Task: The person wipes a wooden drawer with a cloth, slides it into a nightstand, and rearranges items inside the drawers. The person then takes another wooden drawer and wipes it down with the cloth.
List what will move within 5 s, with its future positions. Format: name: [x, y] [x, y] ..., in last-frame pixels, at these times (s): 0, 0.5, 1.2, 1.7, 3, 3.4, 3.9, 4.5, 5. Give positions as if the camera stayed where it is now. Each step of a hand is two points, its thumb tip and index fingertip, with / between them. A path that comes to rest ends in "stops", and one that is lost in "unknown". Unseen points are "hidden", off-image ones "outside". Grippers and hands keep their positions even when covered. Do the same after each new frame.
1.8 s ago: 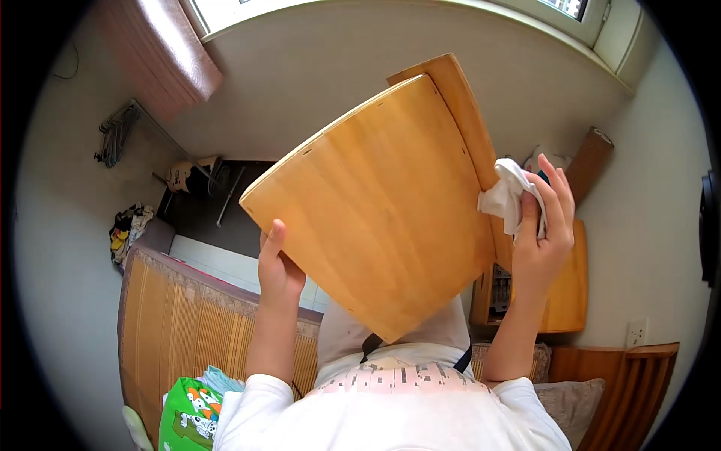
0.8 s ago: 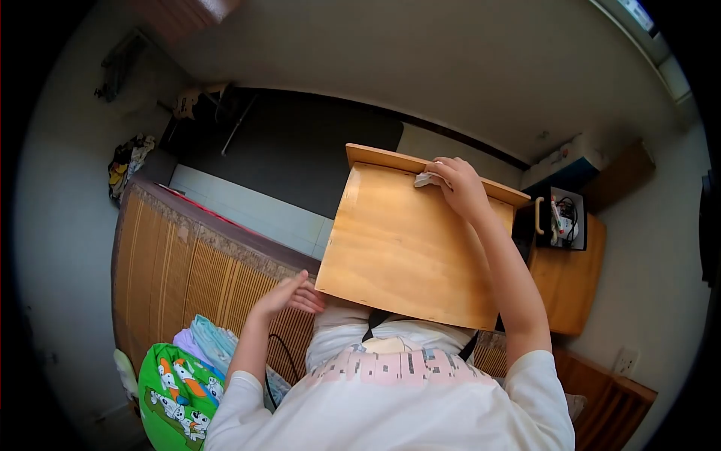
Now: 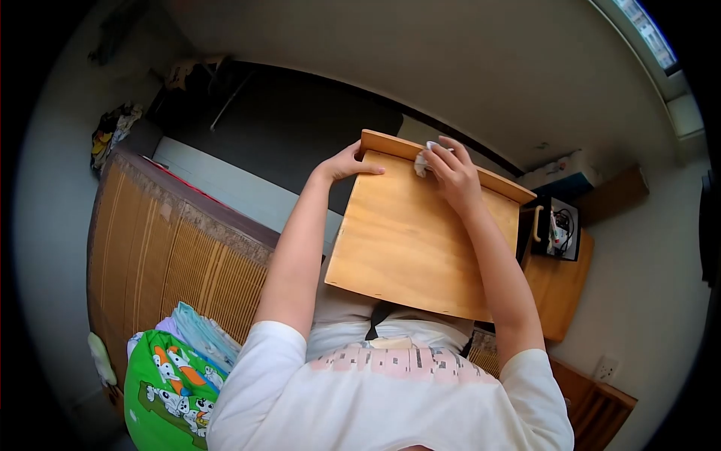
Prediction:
white cloth: [426, 161] [421, 161] [509, 195] [512, 193] [377, 159] [373, 204] [367, 261] [393, 176] [382, 155]
left hand: [384, 172]/[379, 144] [386, 174]/[385, 144] [386, 175]/[379, 147] [375, 173]/[371, 149] [357, 130]/[382, 145] stops
right hand: [436, 164]/[430, 152] [430, 162]/[425, 152] [510, 197]/[514, 186] [520, 195]/[522, 182] [362, 186]/[357, 176] [358, 245]/[355, 235] [361, 304]/[358, 299] [375, 202]/[375, 196] [383, 162]/[384, 158]

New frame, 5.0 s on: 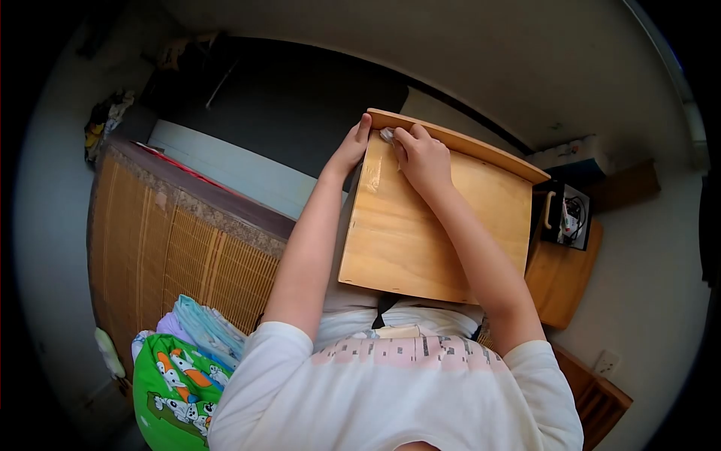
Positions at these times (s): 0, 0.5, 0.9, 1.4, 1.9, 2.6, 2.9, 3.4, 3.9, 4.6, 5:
white cloth: [391, 135] [414, 163] [418, 216] [419, 267] [435, 217] [434, 229] [443, 202] [438, 153] [461, 168] [448, 263] [448, 268]
right hand: [392, 143]/[393, 138] [395, 184]/[396, 180] [403, 237]/[406, 233] [395, 295]/[396, 288] [416, 246]/[422, 244] [413, 247]/[415, 241] [420, 212]/[425, 211] [437, 160]/[441, 159] [447, 179]/[453, 178] [419, 286]/[423, 282] [428, 292]/[432, 286]

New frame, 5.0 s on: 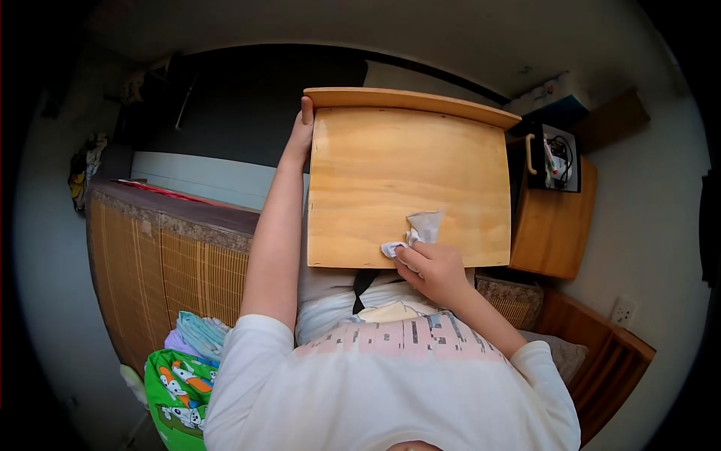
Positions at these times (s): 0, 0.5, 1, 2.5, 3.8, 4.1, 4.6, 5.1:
white cloth: [417, 233] [420, 234] [426, 216] [440, 139] [453, 235] [454, 190] [463, 172] [456, 120]
left hand: [306, 97]/[330, 103] [376, 226]/[351, 172] [380, 225]/[351, 177] unknown
right hand: [401, 263]/[402, 256] [405, 262]/[407, 255] [407, 236]/[411, 230] [430, 150]/[434, 148] [438, 260]/[443, 257] [436, 213]/[441, 208] [441, 195]/[447, 193] [443, 126]/[448, 124]

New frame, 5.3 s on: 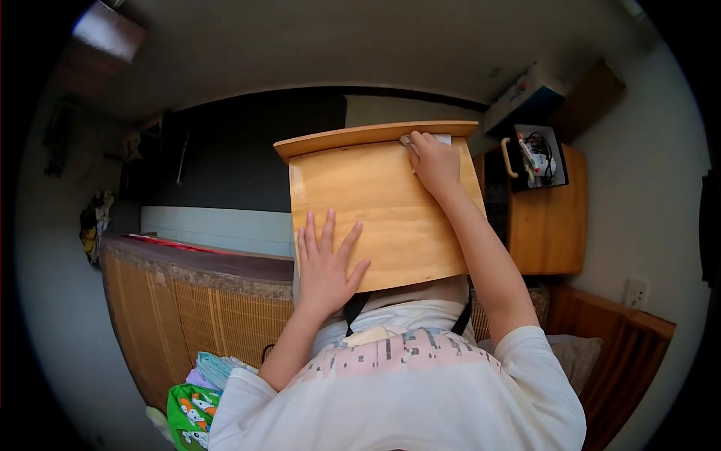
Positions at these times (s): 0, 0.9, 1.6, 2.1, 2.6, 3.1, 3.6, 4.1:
white cloth: [421, 140] [450, 223] [442, 254] [471, 249] [466, 220] [465, 196] [447, 180] [427, 145]
left hand: [364, 262]/[357, 226] [364, 262]/[358, 225] [388, 251]/[374, 217] [400, 254]/[394, 212] [400, 254]/[394, 212] unknown
right hand: [411, 145]/[414, 141] [430, 236]/[434, 233] [425, 277]/[430, 275] [453, 262]/[458, 261] [445, 233]/[450, 233] [440, 207]/[445, 205] [425, 187]/[431, 185] [410, 149]/[417, 146]

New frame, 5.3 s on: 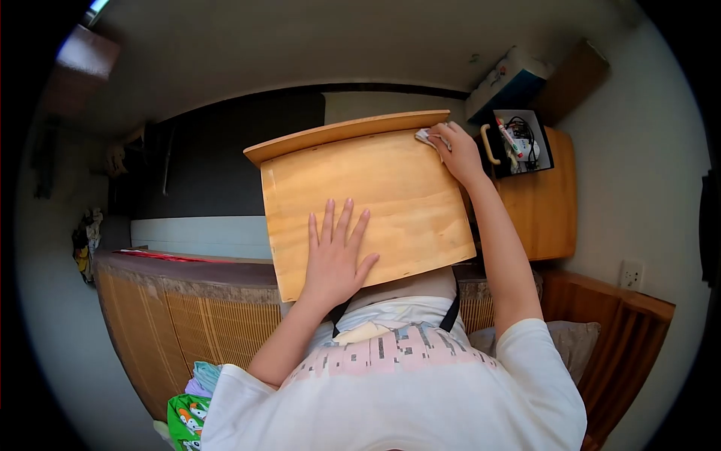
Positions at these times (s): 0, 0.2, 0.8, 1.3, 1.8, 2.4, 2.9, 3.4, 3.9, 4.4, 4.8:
wooden drawer: [363, 207] [360, 207] [364, 207] [366, 207] [361, 207] [368, 201] [461, 158] [382, 207] [412, 215] [414, 222] [437, 173]
white cloth: [428, 136] [436, 159] [442, 187] [430, 250] [468, 193] [416, 243] [450, 265] [479, 285] [505, 302] [504, 284] [498, 280]
left hand: [374, 254]/[365, 212] [372, 254]/[362, 212] [373, 255]/[365, 212] [374, 254]/[366, 212] [374, 254]/[365, 211] [332, 139]/[317, 126] [370, 260]/[383, 268] [339, 339]/[337, 336] [298, 318]/[270, 298] [297, 213]/[303, 204] [352, 123]/[354, 138]
right hand: [432, 144]/[434, 141] [439, 166]/[440, 161] [435, 206]/[437, 202] [413, 266]/[413, 259] [418, 182]/[424, 181] [397, 266]/[400, 261] [600, 261]/[583, 223] [515, 255]/[481, 237] [523, 267]/[482, 238] [510, 264]/[479, 234] [499, 235]/[494, 221]

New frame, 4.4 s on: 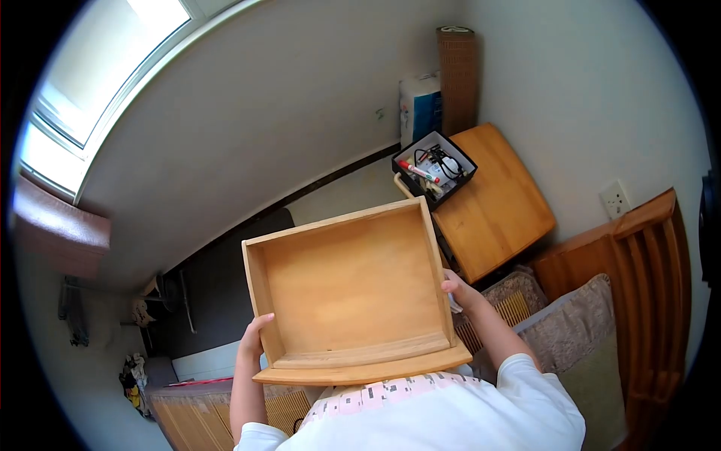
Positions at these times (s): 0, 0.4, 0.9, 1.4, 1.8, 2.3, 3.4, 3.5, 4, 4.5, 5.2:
wooden drawer: [351, 291] [352, 246] [357, 211] [380, 244] [371, 251] [395, 239] [409, 239] [412, 239] [421, 236] [420, 234] [425, 232]
white cloth: [454, 303] [449, 302] [418, 313] [394, 320] [380, 324] [409, 311] [420, 310] [420, 306] [434, 300] [430, 301] [437, 296]
left hand: [270, 317]/[278, 308] [275, 242]/[286, 249] [295, 184]/[303, 190] [329, 212]/[341, 211] [351, 204]/[352, 213] [378, 185]/[384, 197] [389, 189]/[396, 202] [391, 190]/[399, 203] [402, 185]/[410, 199] [398, 188]/[406, 200] [405, 182]/[412, 196]
right hand: [440, 287]/[417, 273] [427, 267]/[431, 253] [406, 261]/[423, 246] [398, 293]/[434, 286] [392, 297]/[415, 296] [421, 281]/[432, 279] [438, 283]/[443, 281] [440, 280]/[446, 279] [453, 273]/[458, 285] [442, 273]/[449, 284] [451, 273]/[453, 278]

